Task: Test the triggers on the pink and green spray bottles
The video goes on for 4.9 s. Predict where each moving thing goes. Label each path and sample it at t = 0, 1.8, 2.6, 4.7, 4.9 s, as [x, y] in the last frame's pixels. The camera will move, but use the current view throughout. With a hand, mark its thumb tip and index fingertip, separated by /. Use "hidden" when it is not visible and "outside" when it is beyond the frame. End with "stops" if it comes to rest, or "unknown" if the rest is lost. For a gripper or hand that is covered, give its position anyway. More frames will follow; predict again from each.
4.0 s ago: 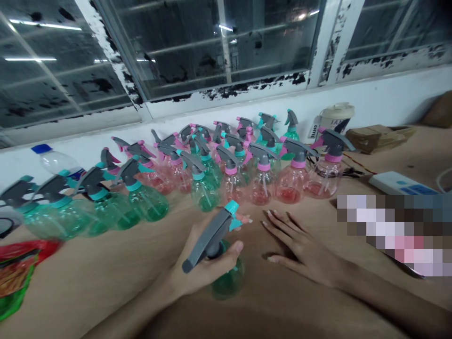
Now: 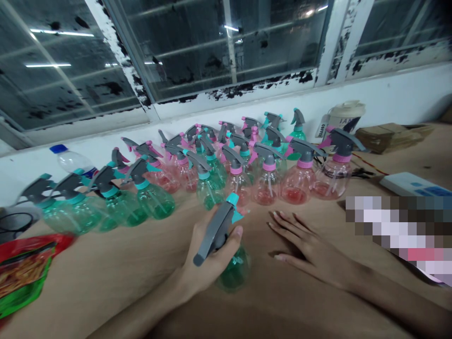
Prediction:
green spray bottle: [229, 254] hidden [183, 190] stops
green spray bottle: [208, 186] [208, 186] [208, 186] [222, 261] [222, 255]

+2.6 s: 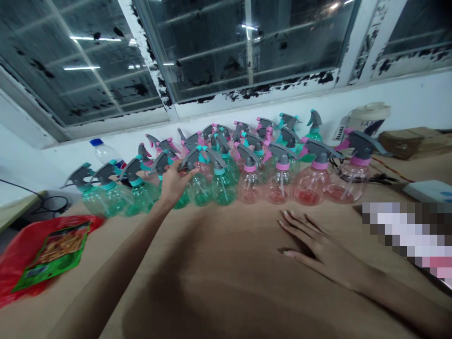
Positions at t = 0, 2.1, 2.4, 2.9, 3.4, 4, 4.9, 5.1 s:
green spray bottle: [222, 182] [235, 244] [235, 240] [238, 237] [236, 243] stops
left hand: [198, 171]/[189, 163] [245, 230]/[237, 199] [241, 220]/[247, 205] [251, 215]/[250, 217] [246, 216]/[249, 216] [249, 218]/[256, 206] [246, 218]/[245, 221] [248, 217]/[251, 212]

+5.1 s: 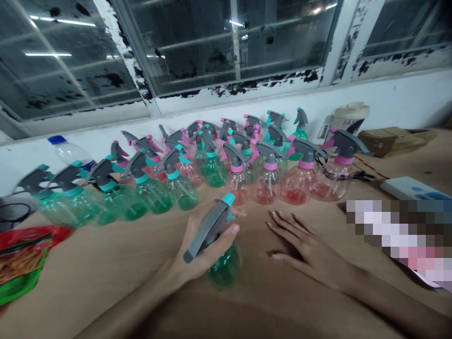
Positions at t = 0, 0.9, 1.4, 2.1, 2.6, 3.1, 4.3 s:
green spray bottle: [220, 254] [222, 255] [222, 253] [220, 257] [222, 259] [223, 268] [235, 277]
left hand: [234, 225]/[237, 219] [228, 231]/[238, 228] [233, 226]/[239, 216] [231, 229]/[239, 227] [237, 233]/[246, 215] [243, 242]/[246, 237] [235, 285]/[219, 216]

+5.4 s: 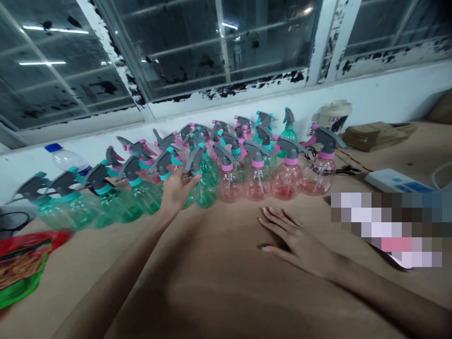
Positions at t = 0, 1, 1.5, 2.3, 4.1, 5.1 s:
pink spray bottle: [229, 178] [229, 178] [230, 180] [238, 236] [233, 237] [233, 244]
left hand: [200, 176]/[195, 171] [216, 201]/[215, 190] [237, 177]/[237, 167] [240, 229]/[221, 223] [243, 217]/[245, 212] [248, 222]/[250, 211]

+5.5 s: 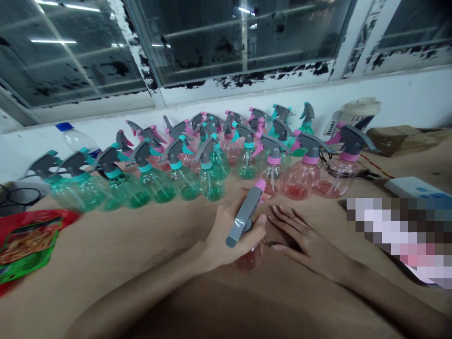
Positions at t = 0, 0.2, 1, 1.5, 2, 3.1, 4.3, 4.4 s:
pink spray bottle: [246, 239] [246, 239] [247, 239] [244, 240] [246, 238] [244, 238] [240, 200] [239, 198]
left hand: [263, 218]/[267, 204] [265, 216]/[264, 215] [262, 215]/[262, 203] [258, 218]/[264, 216] [260, 217]/[259, 199] [262, 216]/[262, 204] unknown

